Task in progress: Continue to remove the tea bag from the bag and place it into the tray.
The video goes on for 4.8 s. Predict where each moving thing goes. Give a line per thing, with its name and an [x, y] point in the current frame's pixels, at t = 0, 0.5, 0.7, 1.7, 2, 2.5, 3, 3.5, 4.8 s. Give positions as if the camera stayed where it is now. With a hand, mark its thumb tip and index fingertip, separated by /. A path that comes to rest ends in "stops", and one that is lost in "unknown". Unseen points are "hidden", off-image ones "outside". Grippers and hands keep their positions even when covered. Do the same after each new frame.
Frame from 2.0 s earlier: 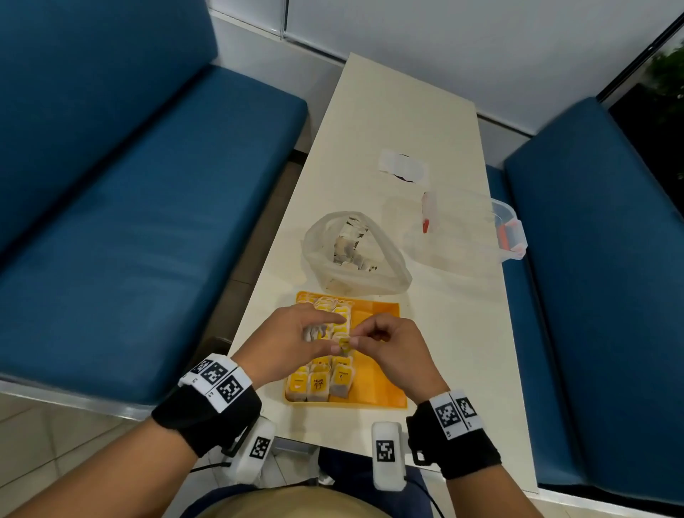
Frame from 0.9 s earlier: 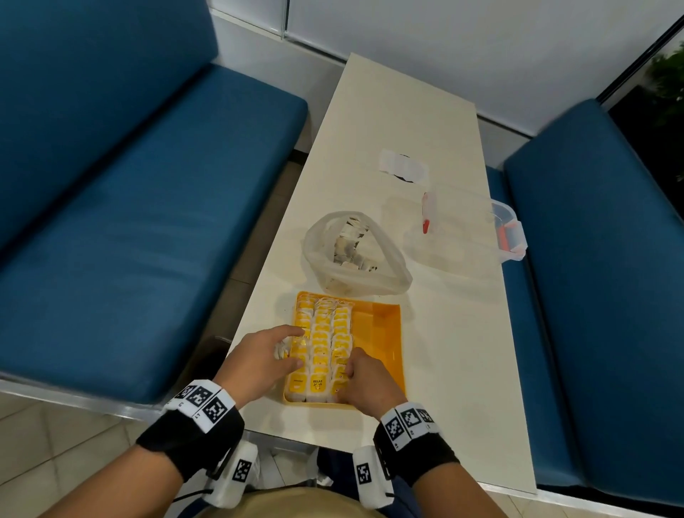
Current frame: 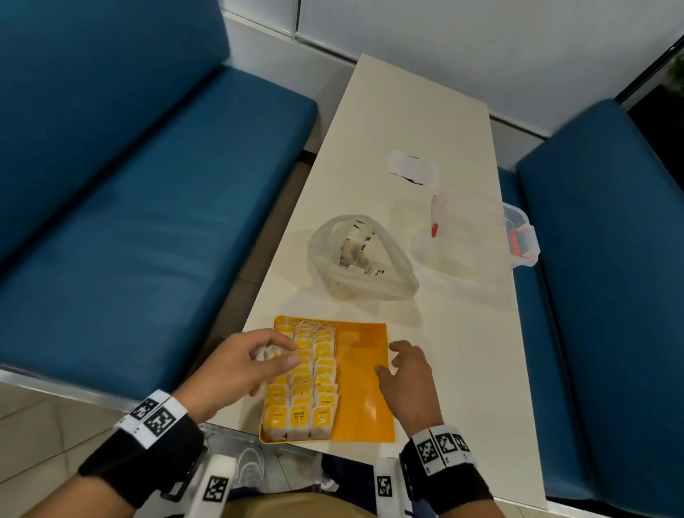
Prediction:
small bunch of tea bags: [267, 354] [315, 357] [316, 357] [303, 348] [298, 348] [280, 323] [313, 346] [263, 333] [275, 330]
yellow-tagged tea bag: hidden hidden hidden [336, 340] [332, 338] [336, 348] [337, 346] [348, 332] hidden
left hand: [298, 358]/[297, 352] [317, 348]/[334, 337] [314, 351]/[337, 333] [315, 331]/[321, 327] [311, 329]/[313, 326] [288, 293]/[289, 304] [342, 356]/[343, 348] [284, 334]/[277, 305] [282, 292]/[301, 310]
right hand: [381, 362]/[388, 344] [334, 368]/[326, 345] [330, 361]/[332, 340] [355, 336]/[351, 333] [351, 349]/[340, 333] [350, 346]/[350, 346] [343, 344]/[343, 343] [354, 333]/[354, 333] [316, 334]/[322, 326]

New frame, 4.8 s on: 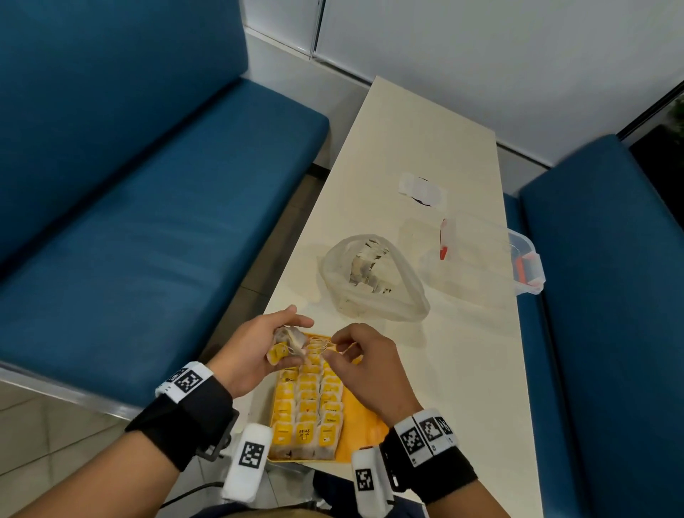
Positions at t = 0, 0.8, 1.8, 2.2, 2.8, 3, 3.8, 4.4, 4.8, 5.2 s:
small bunch of tea bags: [286, 345] [290, 363] [297, 362] [298, 364] [301, 360] [302, 358] [307, 358] [300, 373] [304, 348] hidden
yellow-tagged tea bag: hidden [324, 357] [352, 367] [352, 358] [351, 355] [350, 358] hidden hidden hidden hidden
yellow-tagged tea bag: hidden hidden hidden hidden hidden hidden [330, 345] [341, 354] [335, 356] [340, 348]
left hand: [296, 307]/[313, 326] [323, 344]/[323, 348] [315, 338]/[320, 353] [315, 339]/[320, 352] [312, 334]/[319, 354] [306, 322]/[320, 352] [312, 347]/[337, 340] [314, 358]/[331, 358] [333, 367]/[340, 343] [340, 356]/[337, 354]
right hand: [327, 352]/[333, 343] [344, 352]/[331, 343] [352, 376]/[355, 366] [352, 363]/[354, 351] [356, 358]/[351, 373] [356, 364]/[350, 373] [335, 348]/[328, 335] [344, 346]/[341, 344] [347, 362]/[341, 348] [342, 353]/[343, 352]

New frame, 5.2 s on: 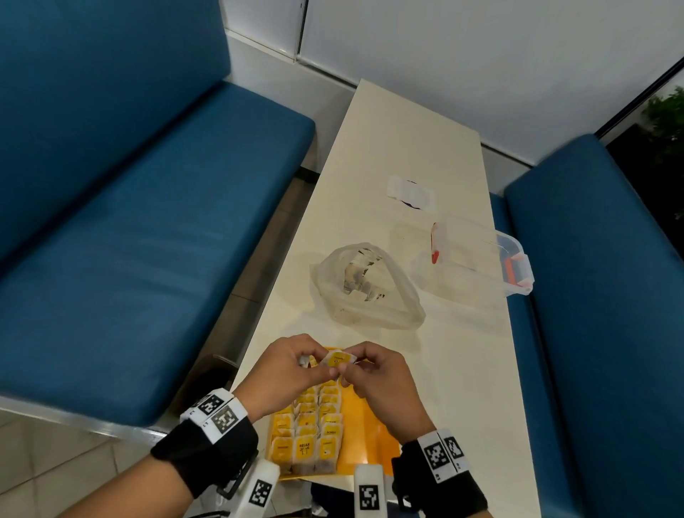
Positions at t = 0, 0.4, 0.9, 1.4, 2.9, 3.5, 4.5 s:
yellow-tagged tea bag: [338, 360] [358, 375] [349, 372] [347, 371] hidden hidden hidden
left hand: [339, 369]/[335, 366] [296, 355]/[292, 333] [291, 361]/[290, 338] [292, 355]/[287, 334] [291, 353]/[287, 330] [286, 365]/[287, 343] [361, 292]/[371, 291]
right hand: [340, 366]/[340, 364] [367, 372]/[361, 371] [361, 372]/[355, 381] [356, 373]/[355, 380] [368, 372]/[366, 373] [360, 385]/[354, 384] [402, 304]/[424, 300]

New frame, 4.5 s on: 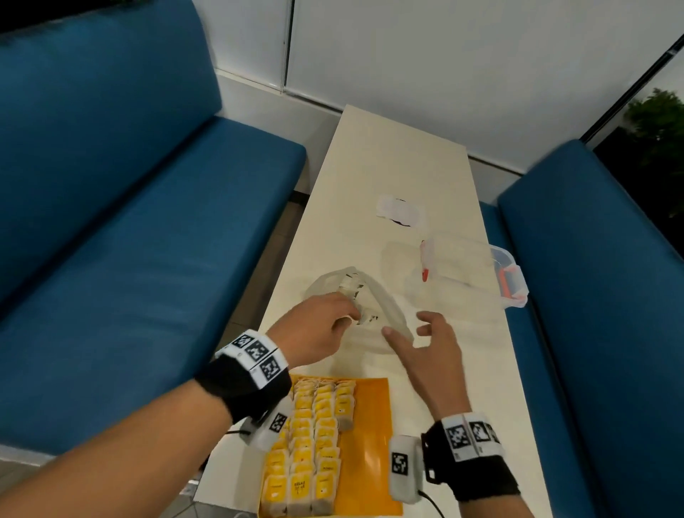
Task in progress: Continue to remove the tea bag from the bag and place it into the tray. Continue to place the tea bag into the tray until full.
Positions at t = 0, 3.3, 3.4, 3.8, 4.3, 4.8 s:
translucent plastic bag: [360, 307] [352, 308] [347, 311] [356, 301] [369, 295] [351, 306]
large bunch of tea bags: hidden hidden hidden hidden [362, 285] [335, 290]
right hand: [389, 328]/[412, 322] [395, 321]/[390, 307] [394, 322]/[389, 308] [405, 317]/[397, 307] [410, 299]/[404, 297] [390, 309]/[412, 288]

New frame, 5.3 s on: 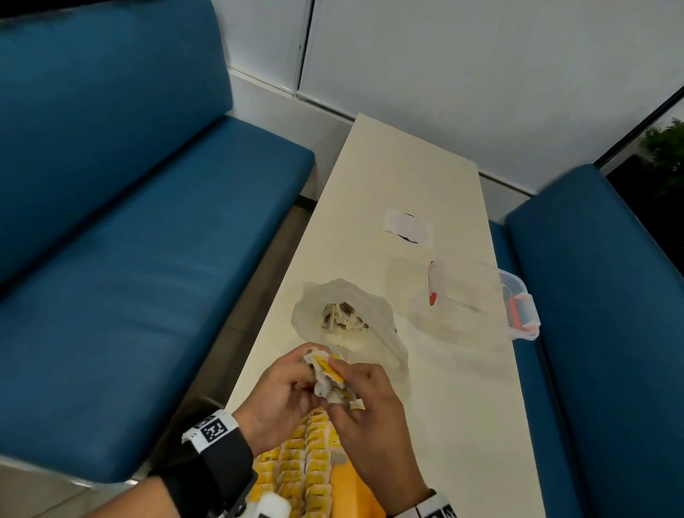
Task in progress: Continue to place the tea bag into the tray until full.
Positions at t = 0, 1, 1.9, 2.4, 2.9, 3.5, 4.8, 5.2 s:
large bunch of tea bags: [329, 377] [304, 391] [307, 422] [304, 423] [307, 425] [298, 418] [256, 394] [266, 399]
left hand: [327, 382]/[339, 362] [309, 354]/[334, 368] [314, 390]/[336, 396] [311, 390]/[336, 397] [316, 394]/[342, 398] [318, 430]/[322, 388] [287, 407]/[284, 360] [300, 414]/[289, 365]
right hand: [332, 400]/[328, 358] [315, 416]/[299, 387] [347, 415]/[342, 386] [332, 457]/[327, 391] [350, 425]/[342, 430] [362, 390]/[355, 399] [355, 395]/[348, 386] [346, 400]/[345, 388]

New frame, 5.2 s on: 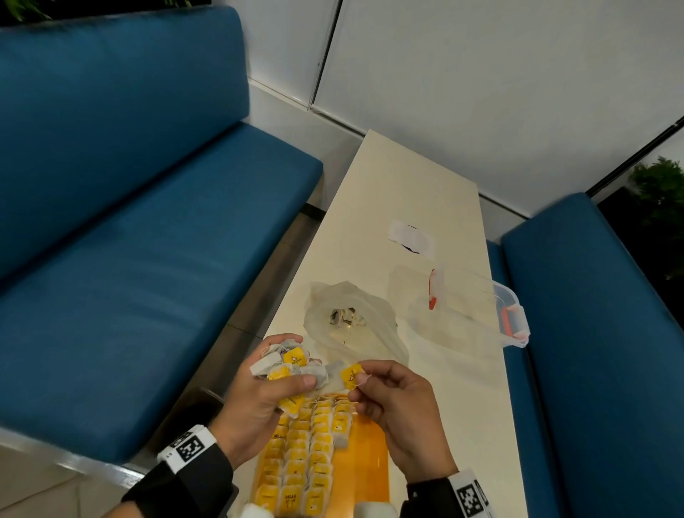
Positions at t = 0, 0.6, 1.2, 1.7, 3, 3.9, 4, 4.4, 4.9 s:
large bunch of tea bags: [287, 373] [298, 379] [274, 385] [277, 397] [297, 397] [292, 409] [292, 409] [286, 403] [281, 403]
yellow-tagged tea bag: [347, 377] [354, 383] [368, 412] [344, 448] hidden [342, 445] stops
yellow-tagged tea bag: hidden hidden hidden hidden [322, 400] [321, 392] [321, 389] [316, 387] [337, 386]
left hand: [316, 387]/[308, 345] [328, 399]/[317, 353] [303, 403]/[290, 361] [305, 412]/[292, 370] [315, 381]/[319, 376] [315, 402]/[318, 389] [316, 402]/[321, 387] [310, 403]/[312, 382] [304, 398]/[304, 382]
right hand: [357, 378]/[356, 369] [360, 384]/[359, 381] [377, 409]/[378, 408] [356, 438]/[349, 435] [322, 413]/[318, 385] [322, 392]/[333, 383] [323, 387]/[330, 390] [318, 391]/[324, 388] [343, 386]/[347, 386]

